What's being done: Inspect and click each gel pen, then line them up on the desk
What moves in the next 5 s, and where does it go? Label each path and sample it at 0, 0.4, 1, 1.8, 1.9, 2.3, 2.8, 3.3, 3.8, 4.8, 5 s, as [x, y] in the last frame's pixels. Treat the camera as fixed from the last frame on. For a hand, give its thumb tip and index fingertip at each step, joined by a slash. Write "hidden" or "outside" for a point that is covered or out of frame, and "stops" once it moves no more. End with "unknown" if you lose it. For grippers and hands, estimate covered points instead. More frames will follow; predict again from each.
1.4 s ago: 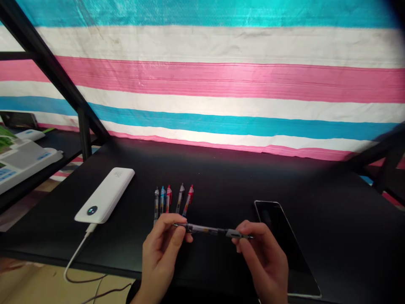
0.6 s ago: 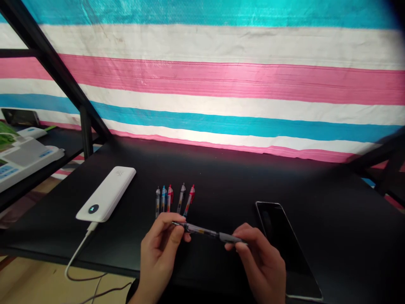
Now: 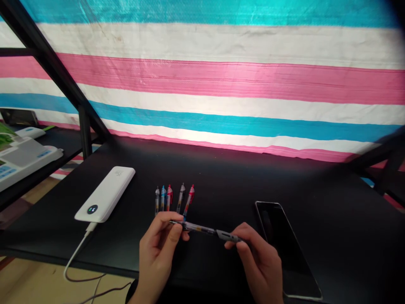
gray gel pen: [209, 231] [209, 231] [208, 233] [207, 230] [208, 226] [199, 230] [202, 235] [195, 229] [180, 204] [189, 218] [190, 221]
left hand: [178, 220]/[180, 220] [177, 220]/[180, 220] [177, 220]/[179, 220] [180, 217]/[180, 213] [184, 216]/[182, 208] [185, 204]/[184, 193] [191, 204]/[189, 197] [185, 195]/[182, 187] [176, 171]/[172, 164] [204, 193]/[203, 186] [204, 197]/[202, 191]
right hand: [233, 238]/[229, 238] [232, 240]/[230, 235] [233, 238]/[232, 248] [231, 236]/[230, 255] [230, 234]/[227, 252] [234, 237]/[223, 248] stops

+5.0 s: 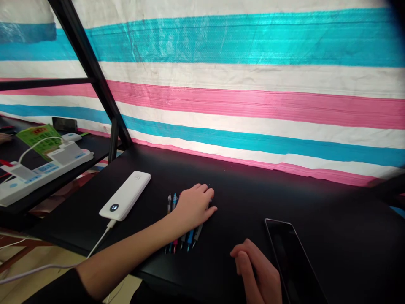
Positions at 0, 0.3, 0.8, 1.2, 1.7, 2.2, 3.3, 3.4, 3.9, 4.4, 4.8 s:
gray gel pen: [199, 230] [202, 220] [212, 220] [235, 228] [239, 229] [238, 226] stops
gray gel pen: [168, 207] [177, 206] [191, 204] [209, 220] [211, 221] [208, 244] stops
blue gel pen: [174, 203] [182, 203] [195, 202] [214, 215] [216, 218] [213, 245] stops
red gel pen: [175, 241] [175, 241] [200, 203] [220, 213] [222, 218] [219, 246] stops
gray gel pen: [183, 238] [183, 238] [205, 203] [226, 216] [229, 219] [225, 243] stops
red gel pen with blue grip: [190, 236] [190, 236] [209, 205] [231, 217] [234, 223] [231, 243] stops
left hand: [213, 207]/[211, 202] [196, 241]/[202, 204] [214, 259]/[218, 223] [239, 292]/[241, 241] outside/[242, 247] [200, 284]/[215, 237] [193, 236]/[212, 236] [198, 235]/[213, 236] [204, 237]/[217, 236] [215, 270]/[219, 242] [214, 281]/[218, 247]
right hand: [241, 249]/[231, 263] [247, 248]/[236, 264] [249, 248]/[238, 264] [253, 250]/[243, 268] [249, 253]/[242, 258] [233, 260]/[228, 236] [233, 260]/[226, 239] stops

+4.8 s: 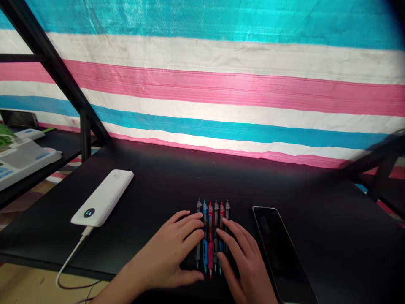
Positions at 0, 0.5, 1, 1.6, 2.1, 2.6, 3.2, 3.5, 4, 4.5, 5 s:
gray gel pen: [228, 215] [228, 215] [228, 215] [226, 236] [229, 229] [228, 229] [226, 216] stops
gray gel pen: [198, 236] [192, 218] [196, 234] [200, 237] [203, 228] [203, 227] [199, 226] [195, 225] [208, 236] [206, 238] [204, 239]
blue gel pen: [205, 237] [205, 237] [205, 237] [205, 237] [208, 228] [208, 227] [206, 222] stops
red gel pen: [210, 238] [210, 238] [210, 238] [210, 238] [213, 229] [213, 228] [212, 224] stops
gray gel pen: [216, 236] [216, 236] [216, 236] [216, 236] [218, 227] [218, 225] [217, 220] stops
red gel pen with blue grip: [221, 235] [221, 235] [221, 235] [221, 237] [223, 229] [223, 229] [220, 219] stops
left hand: [204, 275]/[207, 241] [201, 274]/[211, 266] [199, 280]/[203, 212] [202, 278]/[210, 230] [206, 261]/[212, 229] [209, 263]/[212, 228] [186, 231]/[204, 224] [181, 229]/[201, 231] [202, 230]/[206, 230] [209, 240]/[200, 240] [204, 238]/[198, 246]
right hand: [223, 251]/[217, 231] [224, 251]/[218, 231] [224, 248]/[223, 223] [219, 266]/[222, 226] [221, 257]/[222, 224] [220, 254]/[222, 224] [247, 249]/[241, 228] [245, 241]/[236, 229] [219, 242]/[213, 233] [225, 244]/[218, 237] [224, 244]/[217, 239]

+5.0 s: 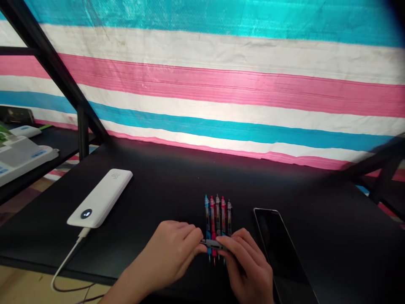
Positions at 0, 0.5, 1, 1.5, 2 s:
left hand: [205, 241]/[199, 250] [185, 232]/[189, 228] [182, 231]/[182, 230] stops
right hand: [225, 247]/[218, 242] [235, 241]/[229, 253] [236, 240]/[231, 256] [236, 241]/[230, 244] [233, 241]/[229, 242]

